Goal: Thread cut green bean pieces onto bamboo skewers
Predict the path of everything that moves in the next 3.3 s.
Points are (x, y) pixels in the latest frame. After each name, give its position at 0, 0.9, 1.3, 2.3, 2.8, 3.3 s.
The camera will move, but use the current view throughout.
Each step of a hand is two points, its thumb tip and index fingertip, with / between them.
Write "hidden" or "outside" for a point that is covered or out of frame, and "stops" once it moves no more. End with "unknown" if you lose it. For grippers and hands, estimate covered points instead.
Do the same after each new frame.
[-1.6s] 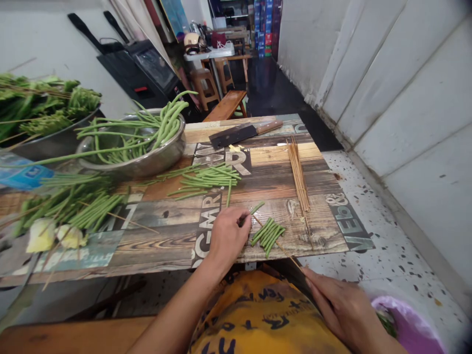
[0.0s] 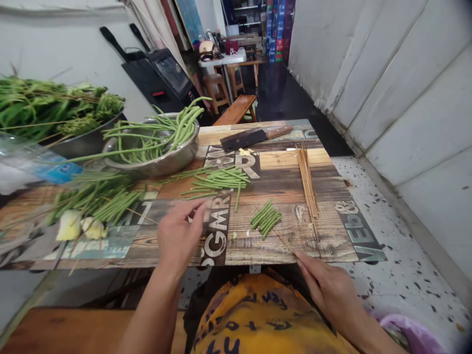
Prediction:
left hand: (203, 207)/(205, 201) (189, 179)/(193, 176) (242, 224)/(252, 220) (254, 222)/(262, 223) (257, 228)/(264, 225) (262, 225)/(266, 223)

